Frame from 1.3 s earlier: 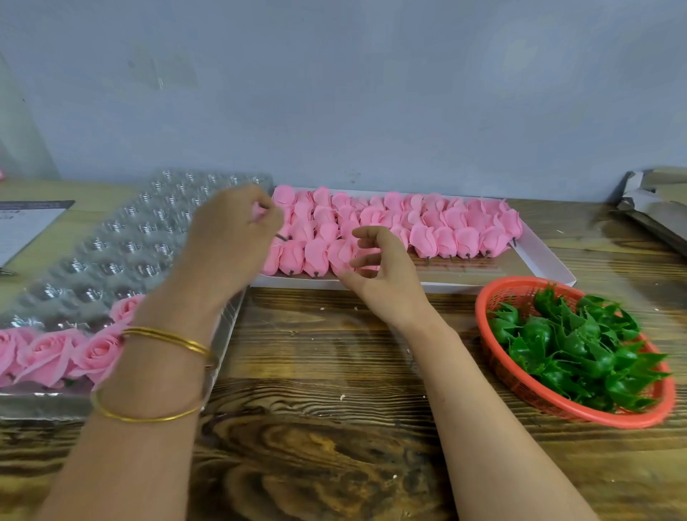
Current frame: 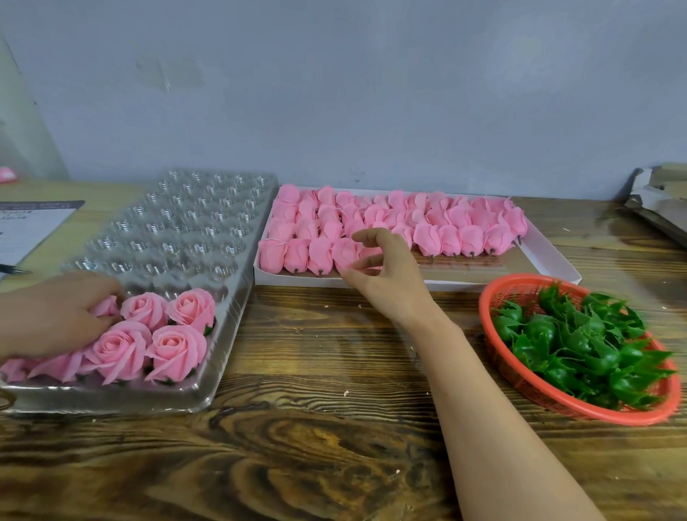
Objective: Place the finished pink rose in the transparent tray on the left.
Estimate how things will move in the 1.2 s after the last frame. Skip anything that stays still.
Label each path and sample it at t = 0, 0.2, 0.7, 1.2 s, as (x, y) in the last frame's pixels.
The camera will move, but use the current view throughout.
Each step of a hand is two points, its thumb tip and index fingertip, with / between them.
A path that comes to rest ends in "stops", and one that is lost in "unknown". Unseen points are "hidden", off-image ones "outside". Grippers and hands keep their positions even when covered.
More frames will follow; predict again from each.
left hand: (118, 325)/(117, 313) (119, 323)/(117, 310) (131, 321)/(129, 308) (129, 317)/(127, 303)
right hand: (343, 269)/(350, 233) (342, 270)/(348, 237) (343, 272)/(346, 248) (343, 274)/(345, 251)

